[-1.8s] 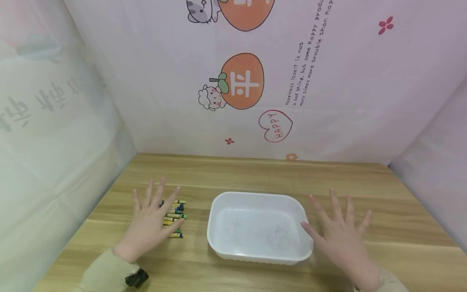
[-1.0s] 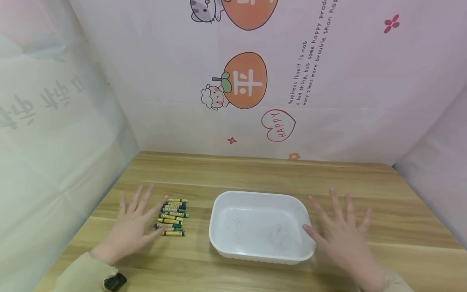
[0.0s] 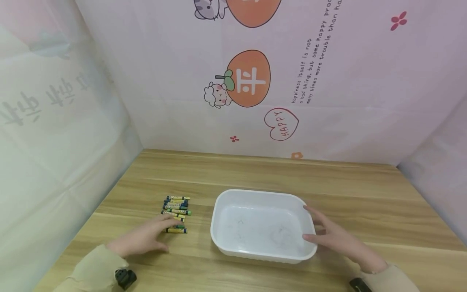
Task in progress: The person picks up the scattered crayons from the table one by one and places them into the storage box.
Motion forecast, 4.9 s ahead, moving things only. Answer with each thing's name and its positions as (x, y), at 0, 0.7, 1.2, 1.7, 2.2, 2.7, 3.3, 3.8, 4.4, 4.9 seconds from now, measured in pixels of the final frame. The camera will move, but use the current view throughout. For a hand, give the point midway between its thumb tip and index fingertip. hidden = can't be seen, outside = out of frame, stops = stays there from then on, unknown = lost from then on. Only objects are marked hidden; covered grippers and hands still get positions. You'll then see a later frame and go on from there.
ochre yellow crayon: (174, 230) (175, 233) (175, 232) (205, 208) (249, 203) (276, 215) (280, 221) stops
left hand: (182, 238) (181, 238) (181, 235) (212, 211) (254, 206) (280, 217) (285, 222) (284, 220) (278, 209) (260, 205)

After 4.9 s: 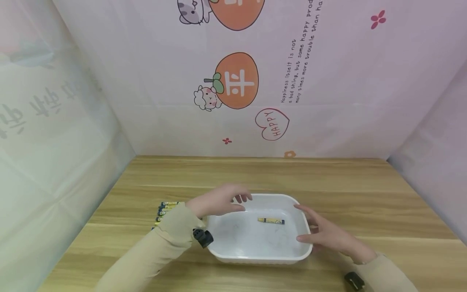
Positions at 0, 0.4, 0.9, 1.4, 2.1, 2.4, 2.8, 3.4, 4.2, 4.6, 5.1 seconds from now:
green crayon: (166, 232) (166, 232) (166, 232) (166, 232) (164, 234) (164, 236) (164, 241) (165, 239) (192, 217) (231, 211) (262, 215)
left hand: (252, 205) (227, 208) (190, 215) (178, 228) (172, 239) (171, 242) (171, 242) (171, 242) (200, 220) (237, 213) (267, 219)

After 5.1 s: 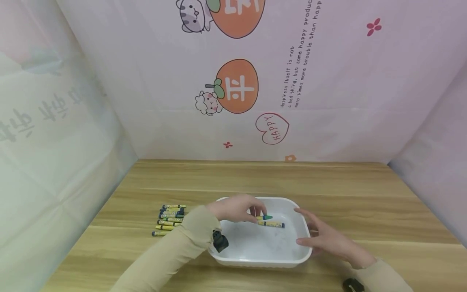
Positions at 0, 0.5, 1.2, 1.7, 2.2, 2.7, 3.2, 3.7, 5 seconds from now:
green crayon: (261, 217) (274, 227) stops
left hand: (266, 221) (280, 229) (281, 228) (278, 221) (263, 215) (236, 216) (202, 220) (177, 231) (173, 242)

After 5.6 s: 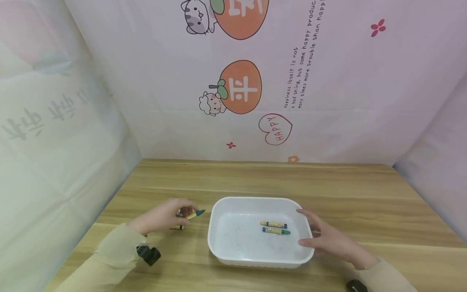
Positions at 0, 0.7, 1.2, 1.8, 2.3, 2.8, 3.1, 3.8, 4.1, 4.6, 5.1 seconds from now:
dark green crayon: (194, 214) (267, 211) (283, 229) (280, 235) stops
left hand: (200, 218) (270, 215) (286, 232) (285, 226) (268, 211) (243, 207) (218, 212) (180, 227) (180, 229) (180, 235) (181, 234)

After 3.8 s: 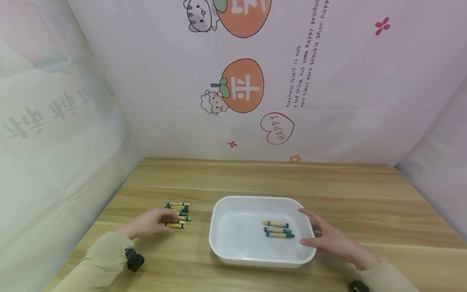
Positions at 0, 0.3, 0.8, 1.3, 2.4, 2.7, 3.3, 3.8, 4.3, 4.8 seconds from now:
yellow crayon: (174, 225) (174, 225) (175, 229) (177, 229) (238, 200) (260, 212) (278, 234) (273, 240) stops
left hand: (182, 226) (181, 228) (181, 233) (182, 233) (246, 203) (267, 215) (283, 237) (282, 229) (264, 217) (228, 206)

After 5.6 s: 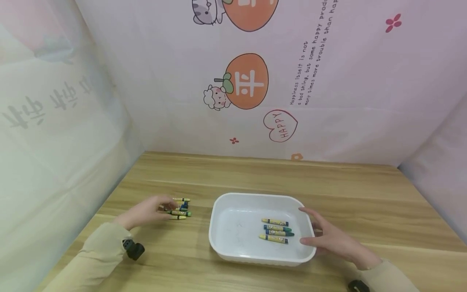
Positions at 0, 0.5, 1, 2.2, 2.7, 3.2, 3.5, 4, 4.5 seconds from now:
lemon yellow crayon: (176, 217) (176, 217) (176, 219) (197, 204) (252, 203) (271, 219) (268, 225) stops
left hand: (181, 213) (179, 219) (182, 224) (203, 207) (257, 206) (277, 219) (272, 211) (221, 197) (187, 213)

